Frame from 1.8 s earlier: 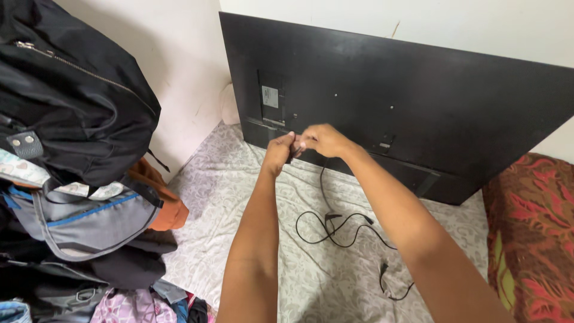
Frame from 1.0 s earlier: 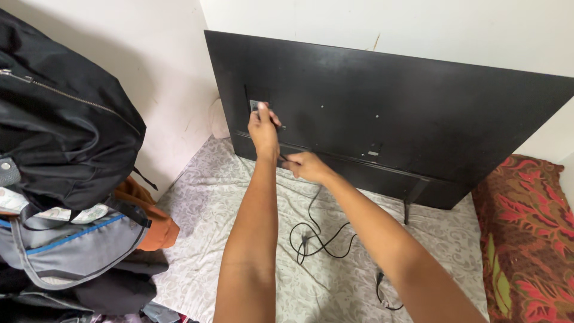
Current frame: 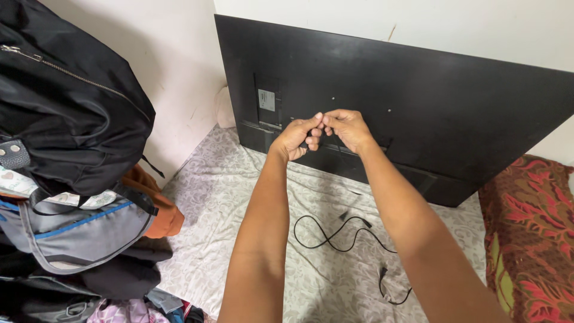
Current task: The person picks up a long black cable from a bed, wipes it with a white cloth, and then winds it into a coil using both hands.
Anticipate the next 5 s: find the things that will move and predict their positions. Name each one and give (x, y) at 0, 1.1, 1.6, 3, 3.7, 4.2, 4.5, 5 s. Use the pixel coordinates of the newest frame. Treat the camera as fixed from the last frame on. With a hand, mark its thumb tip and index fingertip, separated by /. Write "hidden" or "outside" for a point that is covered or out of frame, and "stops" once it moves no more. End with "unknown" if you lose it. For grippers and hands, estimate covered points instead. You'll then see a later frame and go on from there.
long black power cable: (306, 144) (334, 155) (340, 164) (334, 145) (339, 144) (337, 152) (333, 141) (349, 171)
left hand: (319, 113)/(322, 126) (325, 105)/(332, 116) (329, 106)/(342, 113) (347, 123)/(357, 117) (340, 137)/(350, 141) (350, 132)/(357, 139) (337, 114)/(345, 108) (338, 140)/(341, 148)
right hand: (324, 117)/(322, 118) (339, 108)/(333, 116) (351, 116)/(344, 115) (352, 125)/(345, 130) (355, 121)/(363, 110) (353, 123)/(352, 118) (337, 155)/(334, 156) (344, 147)/(345, 143)

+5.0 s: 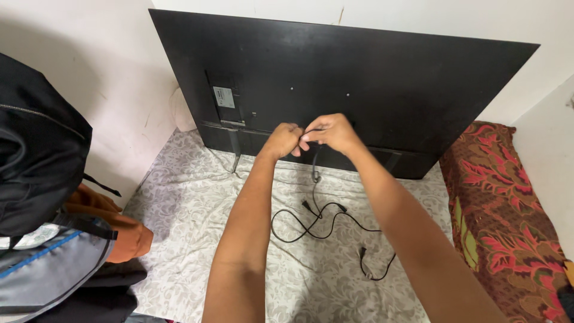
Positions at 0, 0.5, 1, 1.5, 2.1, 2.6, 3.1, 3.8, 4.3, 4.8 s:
long black power cable: (315, 160) (306, 138) (314, 166) (319, 151) (320, 148) (312, 142) (327, 176) (294, 157) (302, 140) (282, 117)
left hand: (300, 129)/(304, 136) (292, 95)/(303, 105) (298, 113)/(290, 119) (312, 114)/(316, 133) (304, 107)/(317, 127) (307, 105)/(314, 114) (296, 106)/(291, 114) (310, 119)/(314, 140) (291, 104)/(301, 112) (303, 115)/(292, 120)
right hand: (307, 136)/(307, 131) (309, 126)/(305, 130) (300, 144)/(300, 139) (319, 121)/(313, 128) (321, 114)/(313, 113) (324, 116)/(315, 115) (299, 151)/(298, 148) (314, 126)/(311, 130) (318, 118)/(305, 131) (302, 152)/(303, 153)

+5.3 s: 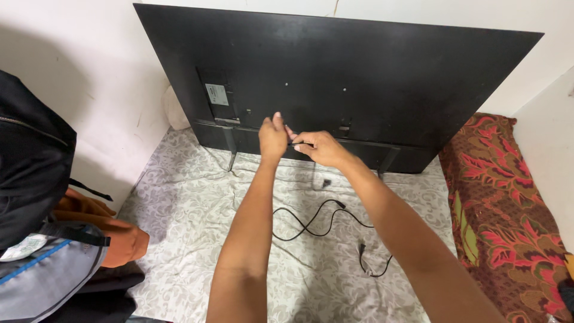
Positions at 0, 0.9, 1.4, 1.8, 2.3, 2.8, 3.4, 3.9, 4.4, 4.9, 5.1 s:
long black power cable: (292, 144) (314, 151) (289, 132) (296, 140) (313, 142) (314, 154) (316, 148) (319, 142) (317, 140) (311, 134) (310, 138)
left hand: (277, 113)/(281, 125) (307, 123)/(309, 142) (270, 107)/(282, 113) (296, 127)/(285, 133) (298, 116)/(307, 138) (314, 136)/(316, 146) (307, 131)/(310, 143) (313, 127)/(305, 134) (314, 128)/(304, 132) (306, 125)/(297, 117) (303, 126)/(300, 123)
right hand: (296, 148)/(294, 143) (313, 129)/(313, 125) (304, 144)/(299, 142) (301, 141)/(303, 137) (312, 119)/(301, 123) (311, 126)/(310, 135) (324, 138)/(317, 134) (323, 126)/(317, 127) (320, 128)/(314, 132) (307, 147)/(304, 140) (306, 150)/(303, 136)

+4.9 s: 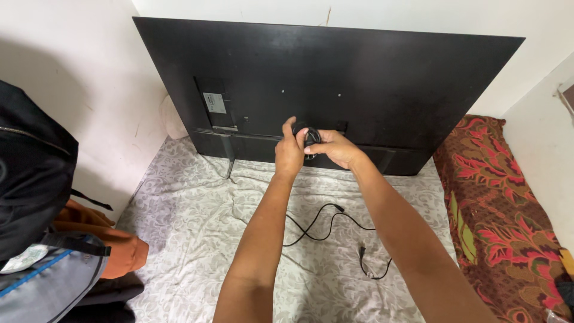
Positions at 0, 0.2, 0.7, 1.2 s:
long black power cable: (309, 137) (308, 141) (298, 140) (294, 140)
left hand: (304, 129)/(295, 121) (302, 130)/(298, 127) (293, 128)/(283, 125) (288, 126)/(280, 128)
right hand: (306, 150)/(303, 144) (304, 154)/(301, 139) (298, 153)/(300, 142) (313, 131)/(307, 130)

